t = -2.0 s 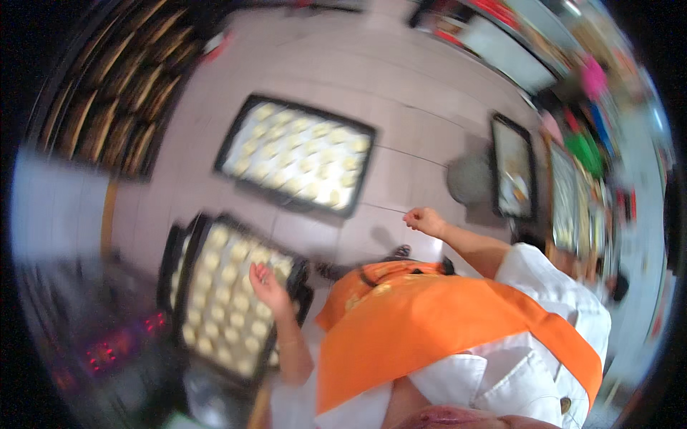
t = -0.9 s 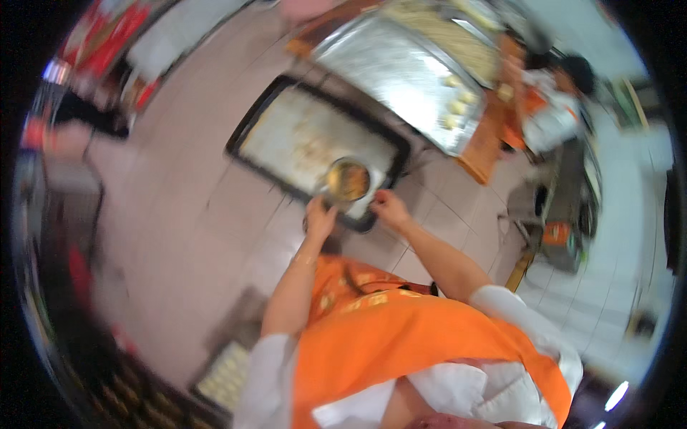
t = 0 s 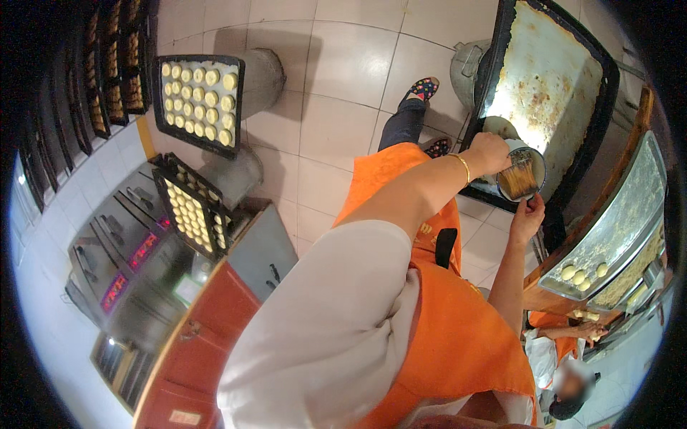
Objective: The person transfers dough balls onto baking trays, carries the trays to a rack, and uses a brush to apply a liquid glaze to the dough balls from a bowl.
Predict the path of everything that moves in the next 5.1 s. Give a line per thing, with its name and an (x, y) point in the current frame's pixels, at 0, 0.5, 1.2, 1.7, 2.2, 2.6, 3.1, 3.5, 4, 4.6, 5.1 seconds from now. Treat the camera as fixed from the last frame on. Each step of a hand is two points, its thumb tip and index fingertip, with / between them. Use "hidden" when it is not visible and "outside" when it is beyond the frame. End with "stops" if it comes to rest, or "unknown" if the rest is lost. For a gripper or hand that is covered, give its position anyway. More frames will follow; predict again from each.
enamel mug of egg glaze: (521, 173) (534, 167) (369, 81) (231, 102) (213, 120) (237, 116) (276, 145) (270, 147) (271, 147) (272, 139) (269, 151)
wide wooden pastry brush: (521, 177) (535, 174) (287, 152) (164, 163) (133, 207) (136, 168) (179, 167) (196, 161) (152, 141) (152, 140) (194, 130)
left hand: (507, 161)/(495, 158) (512, 170)/(499, 170) (319, 120)/(322, 131) (208, 142)/(223, 146) (202, 155)/(216, 154) (224, 149)/(239, 150) (258, 174)/(266, 170) (249, 175)/(254, 168) (236, 164)/(236, 153) (229, 160)/(235, 147) (226, 169)/(232, 156)
right hand: (524, 199)/(537, 195) (543, 177)/(557, 180) (338, 125)/(344, 105) (206, 106)/(212, 93) (166, 153)/(165, 144) (158, 125)/(164, 119) (201, 136)/(201, 131) (215, 136)/(215, 129) (166, 122)/(166, 112) (169, 123)/(167, 116) (212, 106)/(215, 105)

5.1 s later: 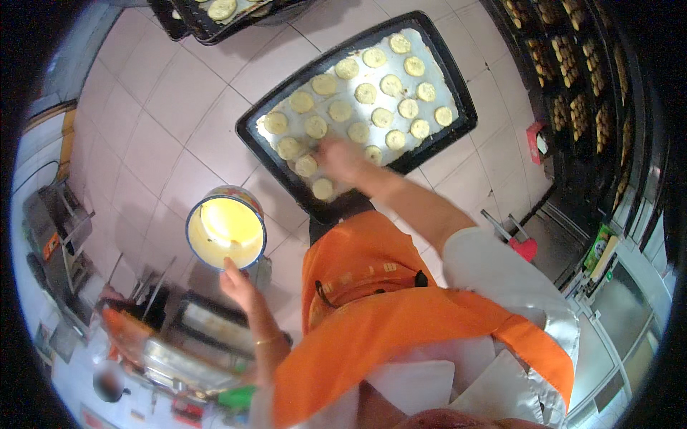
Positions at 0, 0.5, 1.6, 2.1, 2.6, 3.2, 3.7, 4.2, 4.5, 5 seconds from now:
enamel mug of egg glaze: (227, 228) (240, 225) (242, 232) (234, 235) (234, 233) (235, 233) (234, 230) (236, 229) (241, 228) (251, 233)
wide wooden pastry brush: (313, 156) (321, 180) (449, 122) (313, 181) (300, 163) (279, 125) (369, 77) (442, 109) (403, 134) (453, 84)
left hand: (223, 258)/(234, 257) (237, 255)/(244, 251) (236, 260)/(244, 257) (232, 260)/(238, 253) (235, 256)/(240, 249) (234, 257)/(240, 250) (230, 256)/(243, 260) (233, 260)/(244, 257) (237, 259)/(245, 253) (249, 264)/(256, 257)
right hand: (329, 154)/(329, 148) (333, 179)/(335, 176) (446, 120)/(453, 124) (329, 181)/(335, 177) (309, 155)/(316, 150) (285, 121)/(297, 120) (376, 91)/(379, 90) (445, 109)/(453, 115) (405, 143)/(413, 141) (449, 79)/(464, 87)

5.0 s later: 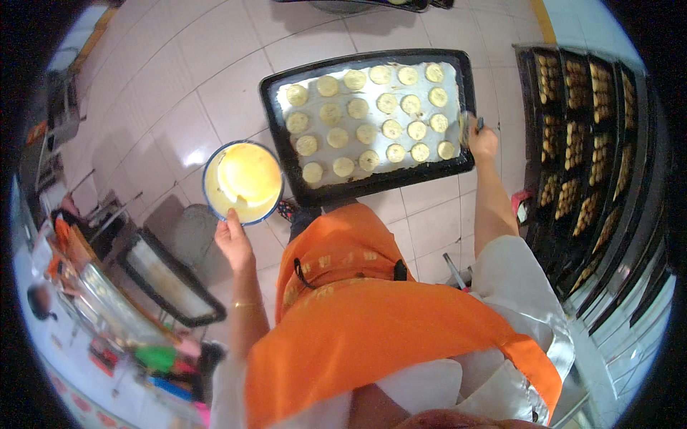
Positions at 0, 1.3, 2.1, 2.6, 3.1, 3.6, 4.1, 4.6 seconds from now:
enamel mug of egg glaze: (244, 182) (208, 312) (156, 279) (130, 234) (186, 263) (179, 272) (173, 282) (166, 293)
wide wooden pastry brush: (468, 127) (202, 309) (143, 272) (120, 226) (177, 257) (172, 268) (167, 280) (161, 294)
left hand: (230, 211)/(239, 208) (218, 343)/(228, 340) (162, 311)/(173, 306) (129, 263)/(138, 260) (187, 271)/(191, 266) (160, 251)/(163, 252) (154, 269)/(157, 273) (210, 327)/(217, 326)
right hand: (466, 121)/(475, 133) (184, 272)/(186, 256) (141, 172)/(151, 164) (109, 145)/(119, 136) (110, 139)/(117, 131) (112, 158)/(117, 149) (197, 163)/(207, 156) (262, 162)/(272, 157)

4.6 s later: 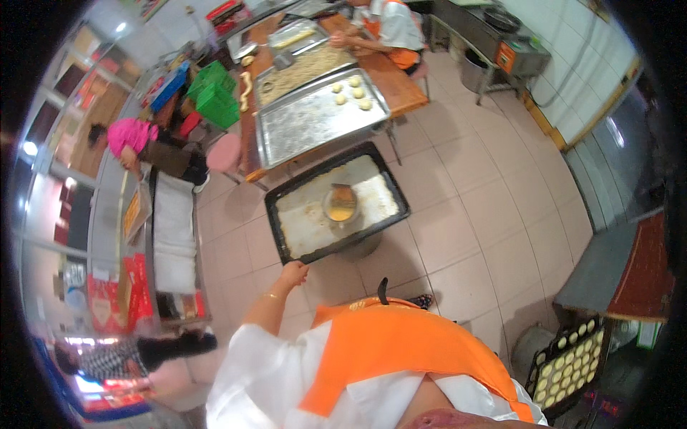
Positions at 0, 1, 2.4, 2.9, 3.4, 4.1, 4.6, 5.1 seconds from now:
torn-off piece of dough: hidden hidden hidden hidden (242, 107) (252, 129) (254, 134) (256, 139)
left hand: (308, 267)/(307, 274) (203, 294)/(208, 295) (233, 89)/(235, 84) (243, 108)/(246, 104) (245, 113)/(247, 111) (252, 124)/(254, 120) (262, 125)/(267, 121) (267, 132)/(274, 127)
right hand: (466, 340)/(467, 346) (296, 255)/(303, 256) (257, 126)/(260, 126) (243, 110)/(246, 106) (238, 107)/(241, 108) (256, 132)/(261, 130) (250, 150)/(253, 150) (247, 165)/(249, 165)

